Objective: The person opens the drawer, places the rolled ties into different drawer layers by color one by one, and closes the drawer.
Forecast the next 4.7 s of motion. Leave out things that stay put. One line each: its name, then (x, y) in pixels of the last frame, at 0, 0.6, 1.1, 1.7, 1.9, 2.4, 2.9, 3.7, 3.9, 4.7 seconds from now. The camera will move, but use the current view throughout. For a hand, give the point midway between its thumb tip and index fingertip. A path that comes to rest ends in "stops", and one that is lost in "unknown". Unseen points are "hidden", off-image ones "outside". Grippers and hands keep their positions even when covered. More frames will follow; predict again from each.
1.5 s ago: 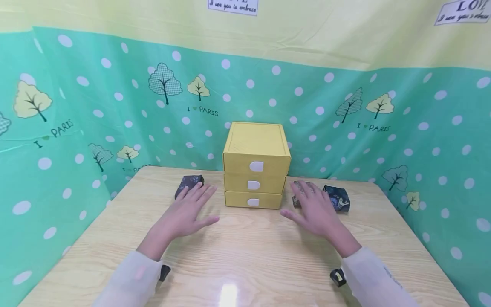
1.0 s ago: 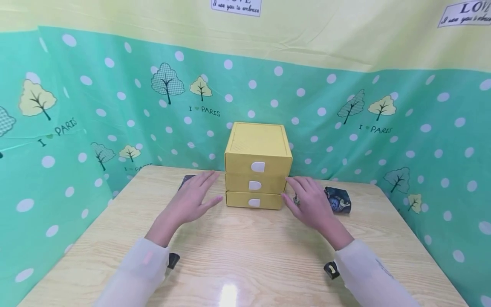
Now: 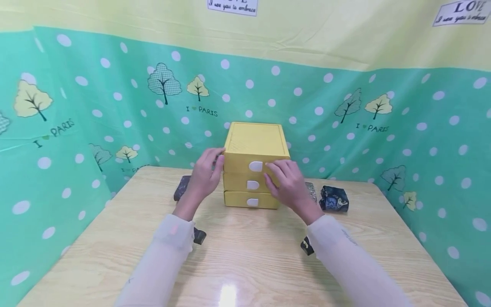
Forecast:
right hand: (263, 171) (249, 168) (250, 166) (251, 165) (251, 165) (251, 165) (251, 167) (251, 173) (252, 173) (250, 178)

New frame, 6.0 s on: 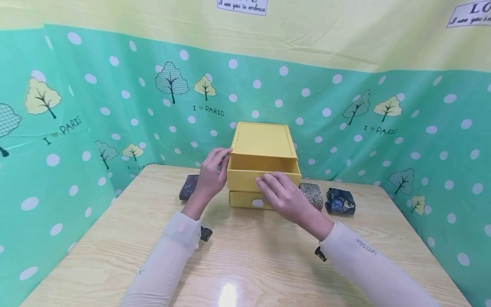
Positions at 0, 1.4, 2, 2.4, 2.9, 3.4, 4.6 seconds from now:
right hand: (256, 185) (257, 190) (257, 193) (258, 194) (258, 197) stops

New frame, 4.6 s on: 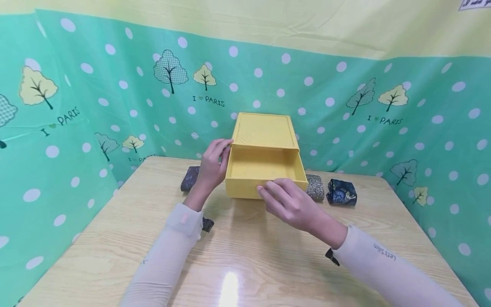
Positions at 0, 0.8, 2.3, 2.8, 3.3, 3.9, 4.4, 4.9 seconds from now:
right hand: (260, 193) (259, 199) (298, 184) (313, 175) (307, 178) (306, 189) (303, 190) (302, 189)

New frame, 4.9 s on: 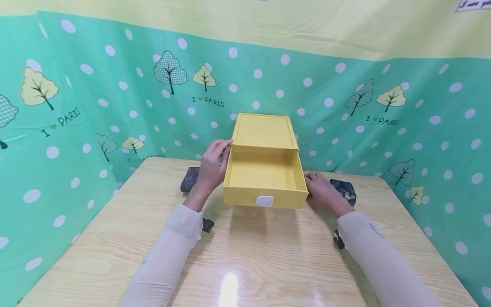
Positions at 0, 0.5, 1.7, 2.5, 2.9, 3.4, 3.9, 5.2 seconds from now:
beige speckled rolled tie: (309, 186) (309, 184) (311, 175) (319, 161) (320, 154) (318, 148) (301, 151) (274, 163)
right hand: (301, 189) (304, 186) (313, 176) (321, 165) (321, 159) (319, 153) (304, 157) (273, 164)

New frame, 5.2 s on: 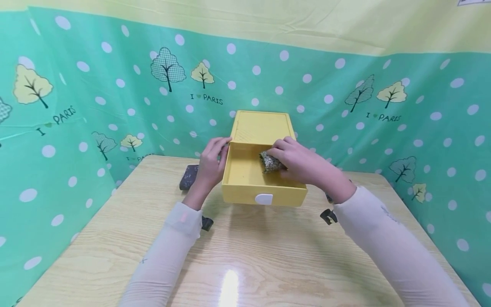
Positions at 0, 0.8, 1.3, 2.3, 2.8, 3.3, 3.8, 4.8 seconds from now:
right hand: (272, 162) (267, 173) (269, 170) (256, 184) (249, 200) (251, 206) (254, 204) (255, 197)

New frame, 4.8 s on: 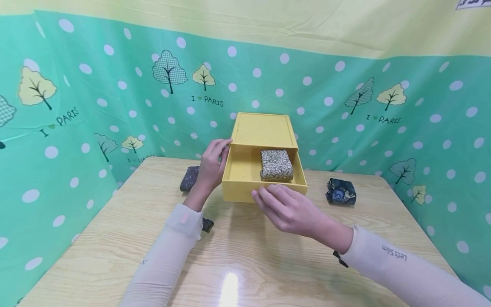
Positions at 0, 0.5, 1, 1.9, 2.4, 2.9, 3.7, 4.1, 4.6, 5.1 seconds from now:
yellow drawer with white pull tab: (264, 175) (263, 174) (263, 173) (264, 171) (264, 169) (264, 168) (265, 166) stops
right hand: (256, 198) (255, 198) (256, 195) (256, 189) (257, 183) (257, 180) (258, 177) (258, 176) (257, 172) (257, 169)

